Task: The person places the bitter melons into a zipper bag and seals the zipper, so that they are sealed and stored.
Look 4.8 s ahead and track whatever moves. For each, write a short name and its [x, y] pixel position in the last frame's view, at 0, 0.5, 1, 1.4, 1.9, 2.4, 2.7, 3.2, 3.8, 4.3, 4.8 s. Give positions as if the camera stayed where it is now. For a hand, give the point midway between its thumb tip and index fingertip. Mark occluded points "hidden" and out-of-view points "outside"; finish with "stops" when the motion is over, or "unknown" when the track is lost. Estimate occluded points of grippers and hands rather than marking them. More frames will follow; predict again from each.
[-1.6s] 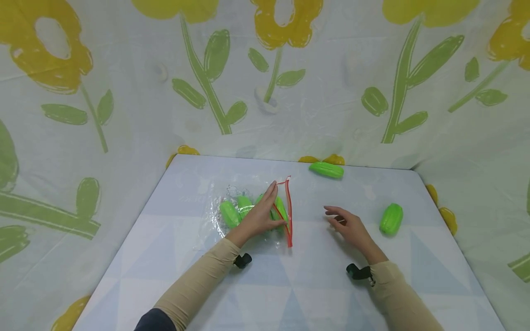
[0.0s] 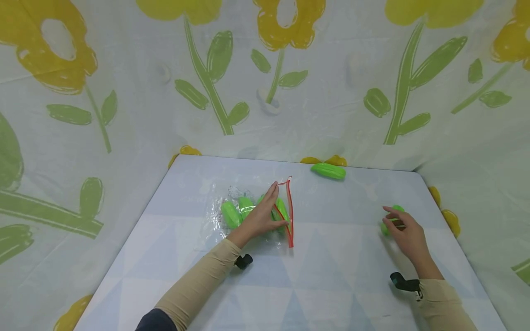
green bitter melon: [393, 220] [393, 221] [393, 221] [388, 221] [375, 218] [363, 216] [360, 216] [355, 215] [343, 216] [336, 217] [332, 217]
right hand: [384, 214] [394, 216] [394, 219] [389, 219] [378, 218] [366, 217] [361, 217] [356, 217] [345, 219] [338, 220] [333, 220]

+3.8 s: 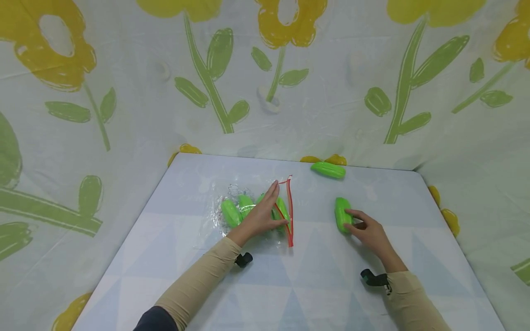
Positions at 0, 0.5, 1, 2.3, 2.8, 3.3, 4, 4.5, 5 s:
green bitter melon: [343, 215] [336, 216] [332, 216] [309, 215] [301, 214] [295, 215] [287, 215] stops
right hand: [345, 218] [337, 220] [333, 219] [314, 221] [306, 223] [299, 223] [288, 220] [287, 216] [286, 217]

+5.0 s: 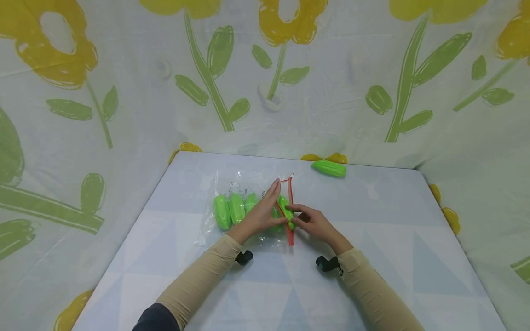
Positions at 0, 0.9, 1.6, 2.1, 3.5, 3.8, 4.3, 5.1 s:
right hand: [287, 215] [286, 218] [293, 213] [304, 206] [328, 182] [334, 181] [337, 175] [335, 171]

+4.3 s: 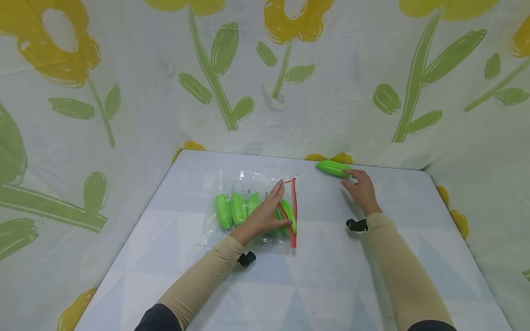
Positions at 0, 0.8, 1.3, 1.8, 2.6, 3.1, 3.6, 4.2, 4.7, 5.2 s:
clear zipper bag with red seal: [252, 210] [252, 210] [252, 210] [252, 209] [255, 208] [256, 207] [259, 208] [261, 208] [263, 207] [266, 207]
green bitter melon: [335, 168] [333, 169] [333, 169] [333, 170] [335, 178] [336, 184] [336, 190] [336, 198] [337, 205] [335, 211]
right hand: [342, 176] [341, 172] [339, 173] [338, 175] [338, 183] [339, 190] [338, 196] [338, 205] [338, 213] [337, 220]

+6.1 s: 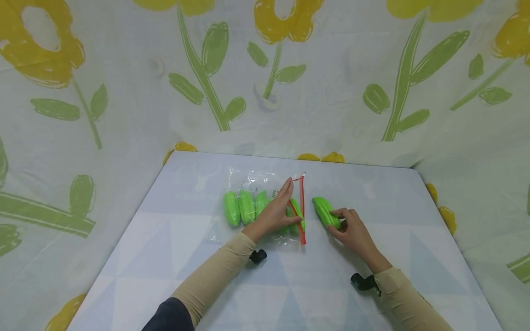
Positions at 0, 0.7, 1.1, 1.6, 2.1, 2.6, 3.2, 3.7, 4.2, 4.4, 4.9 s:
green bitter melon: [325, 213] [321, 213] [318, 214] [313, 215] [307, 215] [305, 214] [304, 208] [302, 201] [298, 199] stops
right hand: [329, 222] [326, 222] [324, 224] [319, 225] [312, 225] [310, 223] [309, 215] [306, 207] [303, 201] stops

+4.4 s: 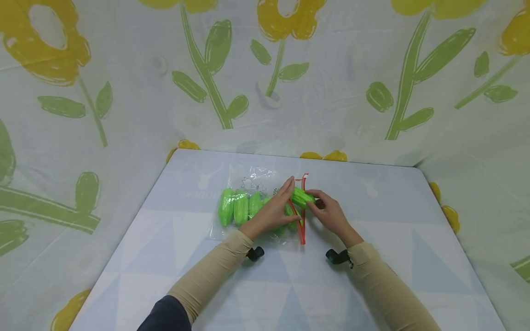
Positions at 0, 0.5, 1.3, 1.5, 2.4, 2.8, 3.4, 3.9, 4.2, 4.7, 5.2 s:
green bitter melon: [299, 197] [297, 196] [289, 192] [286, 191] [282, 189] [278, 188] stops
right hand: [304, 198] [306, 199] [303, 199] [300, 199] [303, 199] [301, 199] [301, 200] [305, 203] [308, 206] [303, 214] [303, 216]

